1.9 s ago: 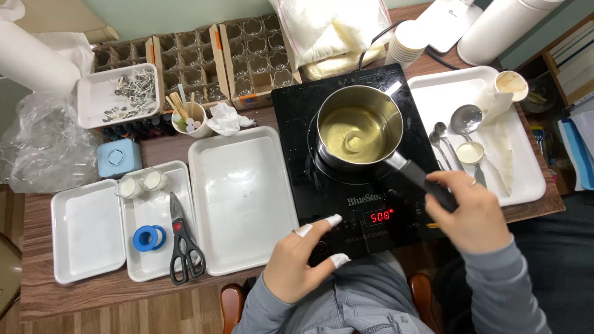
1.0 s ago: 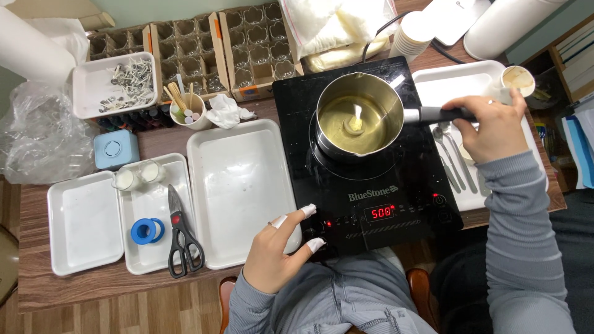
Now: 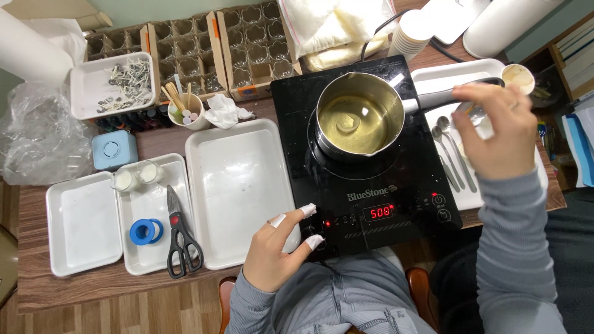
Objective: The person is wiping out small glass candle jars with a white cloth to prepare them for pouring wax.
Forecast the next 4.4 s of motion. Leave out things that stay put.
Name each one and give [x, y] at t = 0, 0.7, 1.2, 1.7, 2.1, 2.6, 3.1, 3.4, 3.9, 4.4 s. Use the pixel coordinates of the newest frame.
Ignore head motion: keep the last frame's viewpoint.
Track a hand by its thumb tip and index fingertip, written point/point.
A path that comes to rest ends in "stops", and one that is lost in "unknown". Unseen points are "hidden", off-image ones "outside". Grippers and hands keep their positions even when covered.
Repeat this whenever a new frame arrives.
left hand: [318, 238]/[309, 207] [284, 232]/[278, 210] [265, 214]/[259, 197] [248, 153]/[238, 131] [233, 151]/[224, 133] [229, 150]/[222, 133] [228, 154]/[219, 137] [227, 153]/[217, 137] [229, 164]/[218, 148] [233, 195]/[221, 180]
right hand: [454, 114]/[458, 98] [303, 238]/[292, 224] [288, 224]/[279, 206] [249, 51]/[248, 49] [262, 53]/[263, 53] [267, 54]/[267, 55] [259, 52]/[265, 41] [257, 47]/[263, 41] [237, 103]/[243, 102] [254, 158]/[258, 157]

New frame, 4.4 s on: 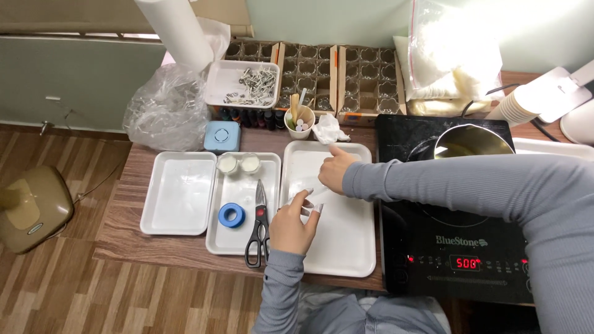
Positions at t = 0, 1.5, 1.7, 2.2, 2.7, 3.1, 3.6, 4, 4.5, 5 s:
crumpled white cloth: [328, 130] [320, 127] [320, 129] [363, 213] [365, 228] [369, 238] [370, 241] [366, 233] [365, 235] [363, 242]
small scalloped glass jar: hidden [334, 178] [333, 178] [339, 220] [348, 234] [358, 228] [360, 225] [347, 226] [346, 229] [351, 251]
left hand: [317, 209]/[309, 192] [341, 189]/[323, 167] [341, 186]/[324, 168] [362, 233]/[347, 204] [362, 244]/[350, 232] [362, 232]/[364, 217] [361, 228]/[363, 212] [352, 229]/[353, 212] [356, 236]/[352, 218] [366, 267]/[358, 254]
right hand: [333, 180]/[336, 181] [328, 127]/[327, 123] [331, 136]/[329, 129] [371, 231]/[376, 207] [381, 261]/[359, 248] [373, 240]/[355, 227] [362, 228]/[361, 215] [361, 227]/[366, 221] [368, 227]/[370, 220] [366, 248]/[361, 231]

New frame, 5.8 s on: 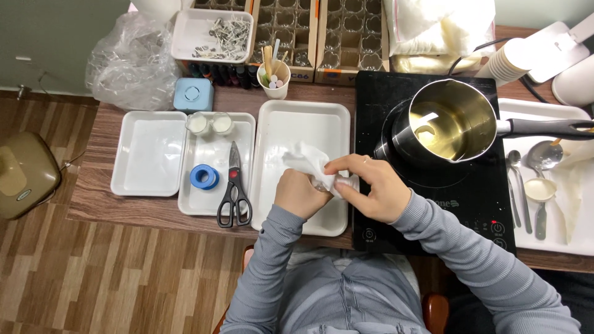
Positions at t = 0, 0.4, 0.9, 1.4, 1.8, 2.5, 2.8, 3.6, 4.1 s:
crumpled white cloth: [316, 165] [327, 181] [321, 175] [328, 178] [343, 180] [337, 206] [341, 196] [333, 160] [330, 131]
small scalloped glass jar: [321, 184] [321, 188] [320, 186] [320, 184] [329, 186] [330, 211] [327, 191] [297, 165] [285, 137]
left hand: [337, 185]/[328, 177] [333, 198]/[315, 187] [335, 188]/[319, 181] [333, 189]/[322, 180] [329, 179]/[322, 167] [333, 226]/[331, 213] [338, 205]/[331, 169] [302, 180]/[288, 150] [293, 147]/[278, 127]
right hand: [340, 184]/[330, 169] [336, 204]/[325, 196] [351, 191]/[329, 180] [345, 198]/[330, 191] [335, 174]/[342, 161] [337, 199]/[335, 189] [342, 180]/[331, 170] [349, 147]/[338, 145] [324, 156]/[319, 147]

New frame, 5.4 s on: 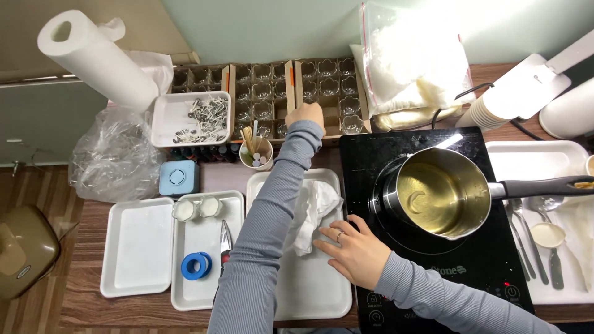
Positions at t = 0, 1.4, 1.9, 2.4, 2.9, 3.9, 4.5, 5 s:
crumpled white cloth: [314, 212] [313, 204] [311, 226] [302, 279] [312, 272] [317, 278] [311, 258] [313, 266]
small scalloped glass jar: hidden [288, 173] [265, 260] [274, 288] [287, 287] [305, 309] [295, 288] [294, 291]
left hand: [321, 131]/[315, 123] [269, 148]/[289, 146] [276, 246]/[266, 218] [300, 274]/[293, 244] [310, 275]/[302, 245] [306, 295]/[305, 264] [307, 275]/[297, 241] [306, 278]/[298, 251]
right hand: [330, 264]/[316, 242] [310, 238]/[304, 227] [325, 235]/[326, 225] [319, 294]/[298, 280] [311, 292]/[313, 283] [314, 295]/[299, 277] [306, 276]/[307, 266] [303, 278]/[305, 265]

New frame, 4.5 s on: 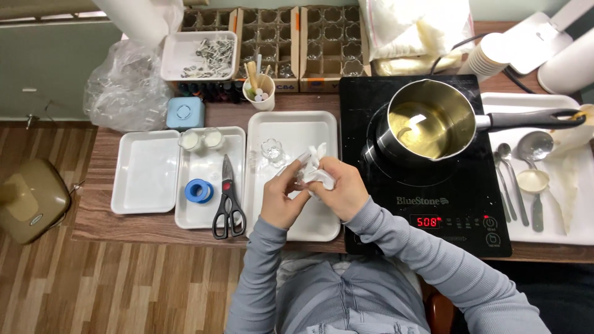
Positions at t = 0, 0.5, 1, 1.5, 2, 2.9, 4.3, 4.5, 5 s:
crumpled white cloth: [316, 169] [317, 177] [319, 184] [324, 171] [325, 165] [348, 145] [313, 181] [330, 174] [331, 166]
left hand: [312, 188]/[304, 156] [311, 190]/[305, 162] [314, 190]/[303, 160] [309, 186]/[301, 157] [309, 178]/[303, 153] [302, 184]/[292, 154] [304, 185]/[306, 165] [308, 193]/[302, 158] [316, 191]/[303, 161]
right hand: [311, 184]/[312, 177] [308, 186]/[311, 177] [318, 200]/[306, 179] [327, 184]/[321, 181] [315, 176]/[321, 169] [348, 143]/[339, 148] [312, 195]/[297, 170] [333, 176]/[314, 161] [330, 167]/[321, 160]

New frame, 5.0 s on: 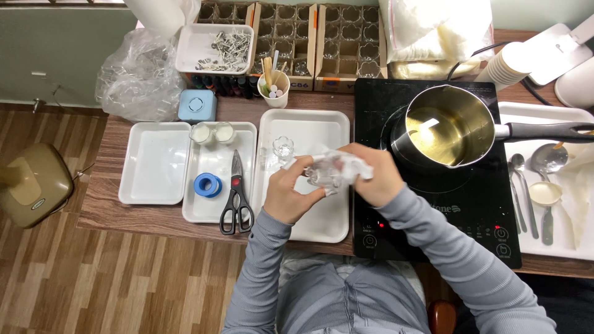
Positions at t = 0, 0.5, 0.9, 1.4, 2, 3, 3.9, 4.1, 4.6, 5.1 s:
crumpled white cloth: [345, 165] [341, 167] [362, 179] [351, 164] [349, 158] [347, 163] [337, 188] [341, 164] [324, 176] [349, 148]
small scalloped glass jar: [322, 175] [315, 169] [322, 170] [329, 174] [323, 177] [334, 173] [325, 173] [318, 158] [322, 161] [325, 164]
left hand: [327, 190]/[316, 159] [328, 178]/[314, 155] [335, 183]/[320, 155] [336, 189]/[324, 161] [333, 193]/[322, 164] [338, 171]/[340, 173] [326, 171]/[330, 162] [326, 176]/[328, 167] [318, 177]/[321, 166] [323, 179]/[325, 173]
right hand: [344, 166]/[334, 159] [333, 172]/[327, 161] [348, 171]/[344, 160] [339, 156]/[333, 149] [341, 149]/[338, 153] [354, 140]/[328, 142] [335, 173]/[333, 134] [339, 141]/[319, 131] [318, 171]/[308, 134] [350, 140]/[337, 138]

